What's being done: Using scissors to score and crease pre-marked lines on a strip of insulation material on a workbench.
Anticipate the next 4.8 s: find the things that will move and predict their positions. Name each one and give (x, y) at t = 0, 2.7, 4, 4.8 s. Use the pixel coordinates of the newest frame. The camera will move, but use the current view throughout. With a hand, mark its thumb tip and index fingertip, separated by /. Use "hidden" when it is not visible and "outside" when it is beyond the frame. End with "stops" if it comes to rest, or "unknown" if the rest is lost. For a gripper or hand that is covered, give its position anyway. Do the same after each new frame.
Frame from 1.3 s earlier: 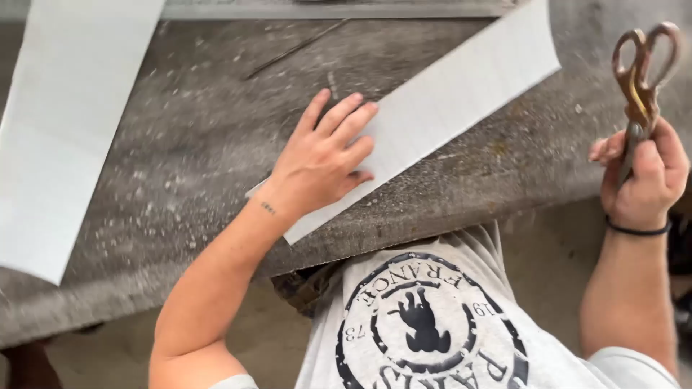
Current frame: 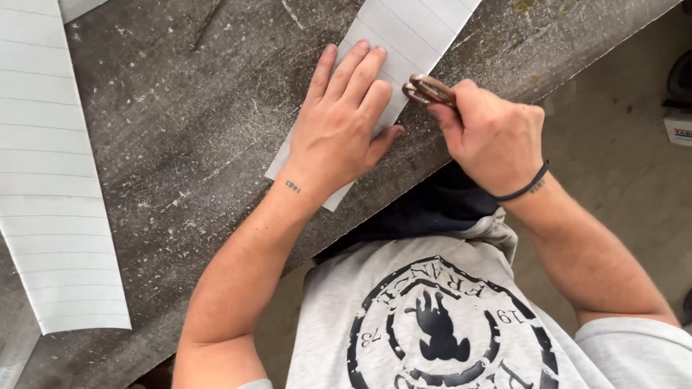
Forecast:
metal scissors: (446, 97) outside hidden hidden
white lined insulation strip: (381, 67) (392, 47) (390, 38) (391, 41)
left hand: (399, 124)/(378, 99) (398, 118)/(397, 85) stops
right hand: (434, 100)/(459, 110) outside/(528, 8) unknown

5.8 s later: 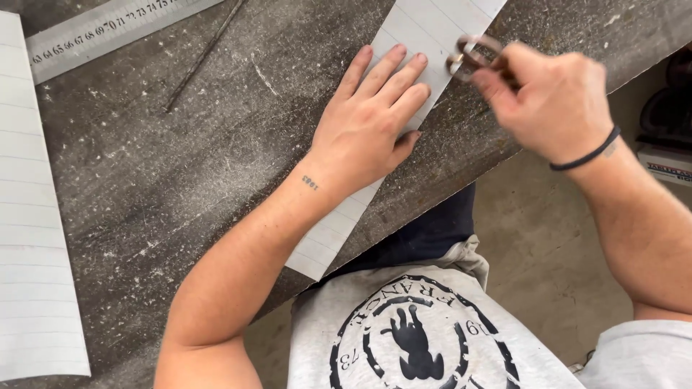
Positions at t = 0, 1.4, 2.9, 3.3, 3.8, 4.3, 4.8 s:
metal scissors: (493, 63) hidden (418, 169) (398, 187) (381, 219) (374, 230) (353, 258)
white lined insulation strip: (402, 97) (394, 102) (389, 122) (384, 129) (386, 128) (386, 137) (383, 146)
left hand: (411, 132)/(420, 96) (411, 131)/(424, 96) (406, 105)/(421, 82) (403, 101)/(420, 80) (405, 102)/(419, 84) (401, 101)/(418, 85) (390, 103)/(394, 110)

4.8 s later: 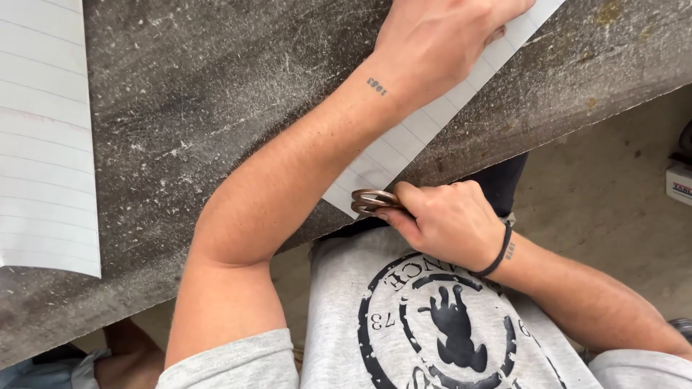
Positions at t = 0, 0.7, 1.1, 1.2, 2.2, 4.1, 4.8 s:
metal scissors: (391, 203) (487, 128) (454, 155) (426, 173) (460, 134) hidden (561, 170)
white lined insulation strip: (460, 73) (461, 69) (458, 71) (458, 73) (458, 62) (466, 100) (614, 101)
left hand: (483, 18)/(488, 26) (480, 23)/(493, 24) (476, 26)/(483, 30) (477, 27)/(488, 31) (491, 14)/(492, 23) (444, 168)/(482, 110) (531, 141)/(563, 100)
right hand: (382, 212)/(414, 207) (475, 136)/(507, 151) (444, 163)/(470, 164) (418, 183)/(441, 179) (450, 150)/(463, 147) unknown

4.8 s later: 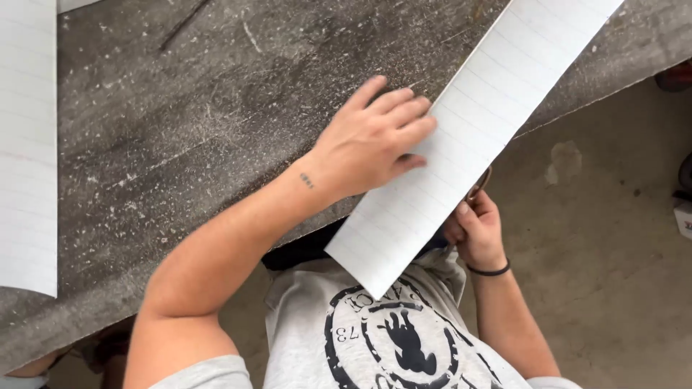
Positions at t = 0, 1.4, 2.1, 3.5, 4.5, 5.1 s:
metal scissors: (474, 192) (458, 137) (461, 129) (559, 92) (549, 83) (443, 135)
white lined insulation strip: (470, 124) (385, 89) (379, 97) (367, 108) (362, 106) (357, 109)
left hand: (418, 161)/(430, 125) (348, 148)/(335, 152) (349, 154)/(333, 155) (339, 159)/(324, 161) stops
right hand: (459, 206)/(459, 207) (438, 134)/(463, 143) (442, 126)/(470, 135) (529, 83)/(559, 100) (516, 77)/(548, 96) (419, 138)/(439, 130)

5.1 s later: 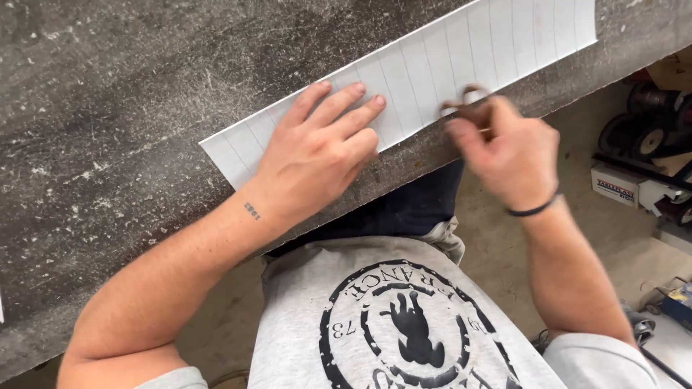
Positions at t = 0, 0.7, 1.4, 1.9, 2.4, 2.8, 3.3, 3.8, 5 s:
metal scissors: (478, 117) (410, 142) (363, 188) (357, 193) (345, 188) (346, 193) (340, 201) (369, 146) outside
white lined insulation strip: (405, 89) (396, 91) (378, 94) (372, 90) (333, 75) (329, 72) (328, 82) (330, 74) (341, 36)
left hand: (378, 144)/(358, 147) (355, 138)/(356, 140) (351, 142)/(365, 129) (330, 141)/(345, 132) (291, 182)/(330, 114) (292, 179)/(331, 113) (292, 181)/(329, 109) (292, 185)/(329, 112) (278, 179)/(313, 136)
right hand: (454, 120)/(470, 110) (395, 152)/(429, 151) (345, 194)/(382, 186) (342, 198)/(376, 192) (337, 197)/(362, 168) (335, 209)/(370, 192) (329, 209)/(362, 190) (349, 166)/(381, 146) outside

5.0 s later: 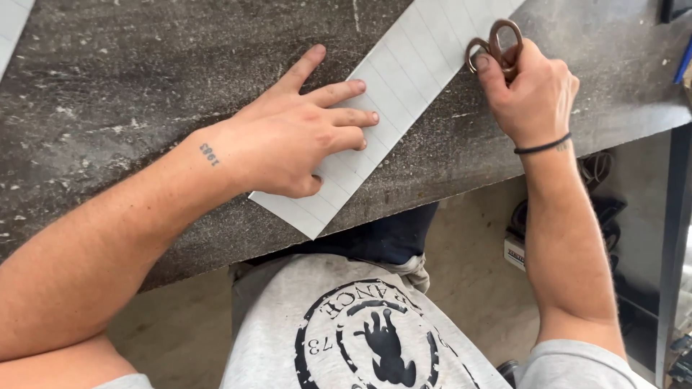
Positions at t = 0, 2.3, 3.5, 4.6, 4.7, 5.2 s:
metal scissors: (503, 65) (610, 61) (543, 135) (442, 170) (459, 160) (454, 162)
white lined insulation strip: (9, 24) (9, 24) (457, 123) (460, 114) (454, 116) (458, 110)
right hand: (483, 55)/(513, 75) (665, 10)/(653, 2) (525, 139)/(536, 137) (429, 171)/(449, 166) (441, 163)/(462, 159) (432, 168)/(452, 166)

